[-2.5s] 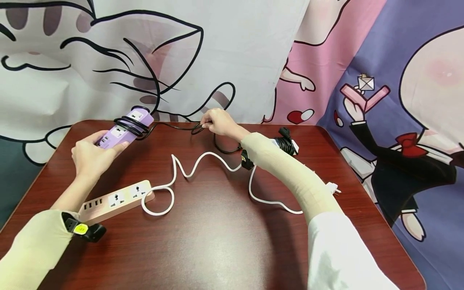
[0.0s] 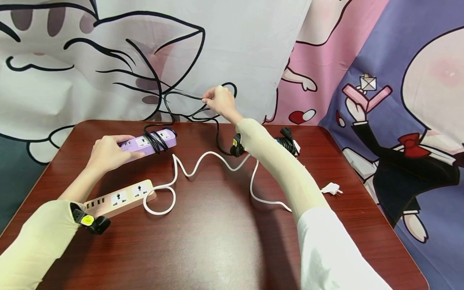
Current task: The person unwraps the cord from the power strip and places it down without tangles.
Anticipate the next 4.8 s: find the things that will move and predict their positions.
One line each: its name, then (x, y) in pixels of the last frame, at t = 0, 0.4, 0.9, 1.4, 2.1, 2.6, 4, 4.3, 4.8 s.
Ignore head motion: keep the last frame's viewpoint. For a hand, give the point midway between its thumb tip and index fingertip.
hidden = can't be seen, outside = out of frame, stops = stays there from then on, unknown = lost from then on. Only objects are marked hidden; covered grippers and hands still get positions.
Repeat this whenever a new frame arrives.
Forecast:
purple power strip with black cord: (148, 143) (145, 146) (141, 147) (138, 145) (129, 140) (123, 136) (131, 132) (135, 130) (140, 130)
left hand: (137, 145) (134, 149) (131, 149) (127, 148) (118, 144) (111, 141) (121, 138) (124, 136) (129, 135)
right hand: (202, 98) (204, 100) (207, 103) (210, 106) (216, 112) (217, 117) (208, 120) stops

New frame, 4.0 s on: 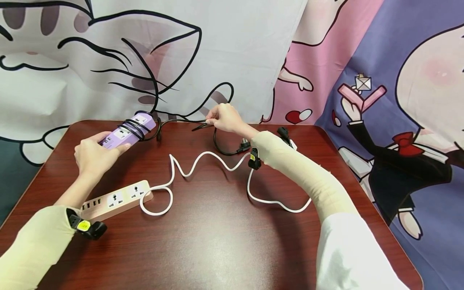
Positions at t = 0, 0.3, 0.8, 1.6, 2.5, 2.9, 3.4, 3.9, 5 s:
purple power strip with black cord: (127, 132) (131, 131) (136, 131) (143, 134) (150, 143) (150, 144) (147, 144) (143, 145) (128, 144)
left hand: (117, 138) (120, 136) (125, 135) (132, 139) (139, 146) (140, 147) (136, 148) (132, 148) (116, 149)
right hand: (205, 120) (205, 120) (205, 119) (204, 113) (204, 105) (204, 100) (205, 96) (207, 95) (216, 108)

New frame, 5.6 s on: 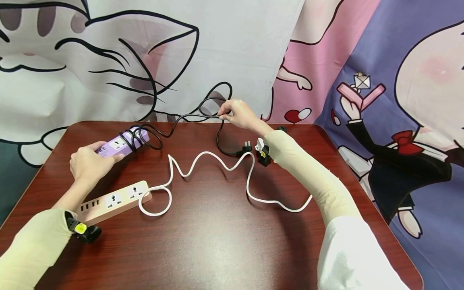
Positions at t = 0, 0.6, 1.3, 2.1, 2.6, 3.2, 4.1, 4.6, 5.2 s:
purple power strip with black cord: (122, 143) (124, 142) (127, 141) (126, 141) (129, 141) (133, 138) (135, 136) (133, 137) (127, 134)
left hand: (111, 148) (114, 147) (116, 146) (116, 146) (118, 145) (122, 142) (126, 140) (124, 141) (116, 140)
right hand: (219, 116) (222, 128) (219, 136) (214, 144) (209, 132) (186, 113) (170, 127) stops

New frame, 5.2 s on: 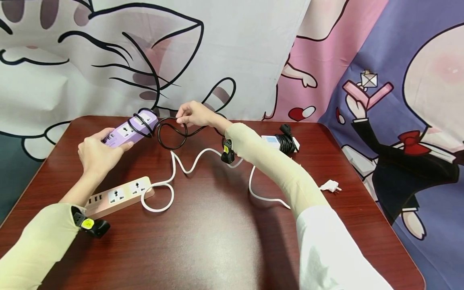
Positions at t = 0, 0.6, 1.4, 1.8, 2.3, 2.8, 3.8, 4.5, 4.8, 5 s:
purple power strip with black cord: (130, 130) (131, 127) (143, 132) (143, 137) (143, 143) (141, 144) (124, 132) (129, 133) (134, 137) (138, 141)
left hand: (119, 136) (120, 133) (132, 135) (133, 140) (132, 146) (130, 148) (112, 138) (118, 139) (122, 141) (127, 144)
right hand: (175, 121) (180, 123) (184, 117) (187, 112) (191, 106) (196, 107) (199, 115) (199, 110) (197, 109) (197, 107)

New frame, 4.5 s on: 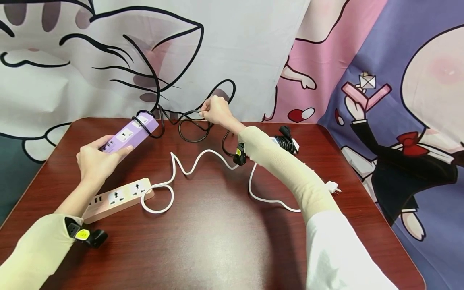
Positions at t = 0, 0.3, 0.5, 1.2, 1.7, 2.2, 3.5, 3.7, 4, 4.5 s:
purple power strip with black cord: (130, 135) (134, 138) (139, 142) (138, 149) (126, 140) (124, 137) (133, 135) stops
left hand: (118, 140) (123, 142) (127, 145) (126, 151) (114, 144) (113, 141) (123, 139) stops
right hand: (199, 112) (197, 110) (197, 108) (203, 96) (211, 100) (209, 124) (166, 134) (169, 136) (176, 134) (182, 115)

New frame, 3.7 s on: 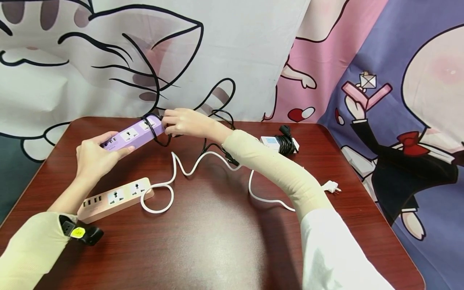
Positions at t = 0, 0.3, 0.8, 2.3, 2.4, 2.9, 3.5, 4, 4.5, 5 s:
purple power strip with black cord: (132, 135) (132, 134) (132, 137) (119, 132) (119, 133) (119, 143) (111, 151) stops
left hand: (123, 139) (122, 139) (122, 141) (107, 138) (107, 138) (106, 146) (98, 156) (94, 158) stops
right hand: (169, 135) (175, 134) (181, 115) (204, 106) (207, 104) (226, 94) (230, 105) (218, 121) (207, 128) (193, 132)

